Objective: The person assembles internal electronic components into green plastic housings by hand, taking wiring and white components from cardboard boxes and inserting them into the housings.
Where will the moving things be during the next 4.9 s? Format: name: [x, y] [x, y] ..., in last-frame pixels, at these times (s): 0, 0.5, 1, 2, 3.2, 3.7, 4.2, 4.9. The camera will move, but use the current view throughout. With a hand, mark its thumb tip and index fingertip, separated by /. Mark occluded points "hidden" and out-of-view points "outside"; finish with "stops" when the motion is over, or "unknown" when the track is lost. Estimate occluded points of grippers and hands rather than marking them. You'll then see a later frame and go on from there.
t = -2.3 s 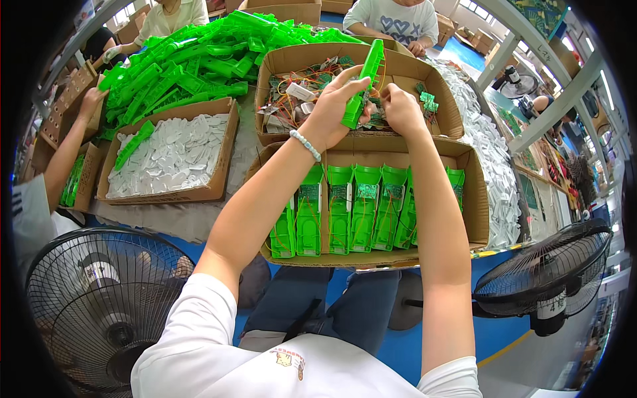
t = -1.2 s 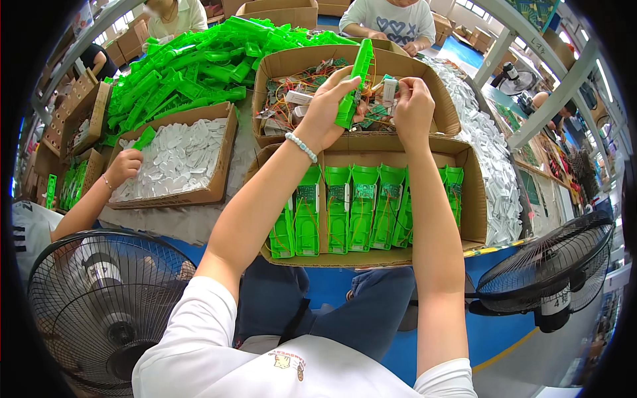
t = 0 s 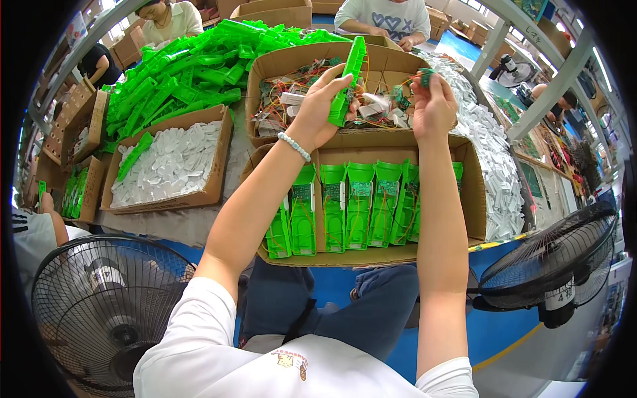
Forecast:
green plastic housing: [347, 81] [340, 75] [348, 76] [352, 81] [342, 77] [342, 78] [357, 83] [360, 82]
small circuit board with wires and white component: [424, 78] [375, 87] [371, 93] [373, 91] [365, 84] [365, 88] [400, 74] [402, 76]
left hand: [348, 76]/[353, 66] [345, 78]/[343, 56] [359, 90]/[352, 62] [362, 92]/[356, 70] [354, 87]/[348, 66] [354, 88]/[348, 67] [369, 97]/[362, 68] [372, 98]/[367, 69]
right hand: [439, 75]/[430, 69] [387, 86]/[382, 77] [380, 93]/[375, 85] [385, 91]/[386, 81] [383, 89]/[383, 82] [374, 96]/[370, 89] [401, 79]/[400, 74] [404, 84]/[405, 76]

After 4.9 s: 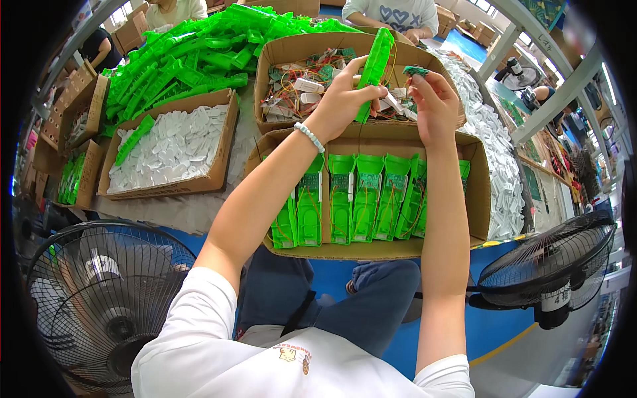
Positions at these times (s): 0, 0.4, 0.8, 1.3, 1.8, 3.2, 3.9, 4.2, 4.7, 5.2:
small circuit board with wires and white component: [415, 71] [391, 78] [389, 79] [389, 80] [388, 80] [384, 81] stops
right hand: [416, 79]/[418, 71] [392, 85]/[393, 80] [389, 84]/[390, 80] [389, 85]/[390, 84] [388, 86]/[389, 83] [385, 89]/[389, 84] [383, 90]/[388, 85] stops

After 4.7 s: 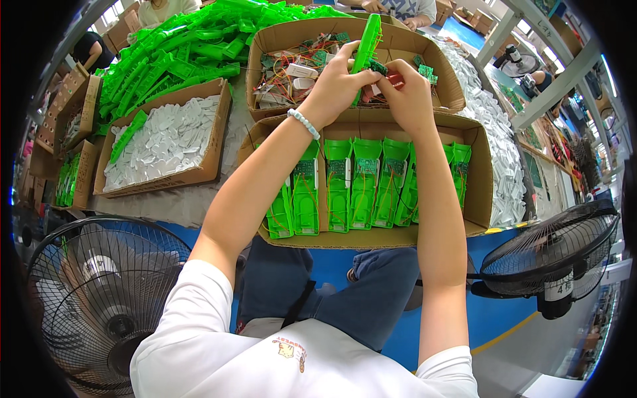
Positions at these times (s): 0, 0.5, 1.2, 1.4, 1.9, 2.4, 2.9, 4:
small circuit board with wires and white component: [378, 68] [378, 66] [396, 59] [389, 61] [378, 65] stops
left hand: [379, 75]/[370, 46] [378, 74]/[369, 47] [364, 55]/[368, 44] [361, 54]/[364, 43] [367, 58]/[367, 48] [376, 64]/[372, 50] [379, 63]/[373, 49] [377, 71]/[369, 47]

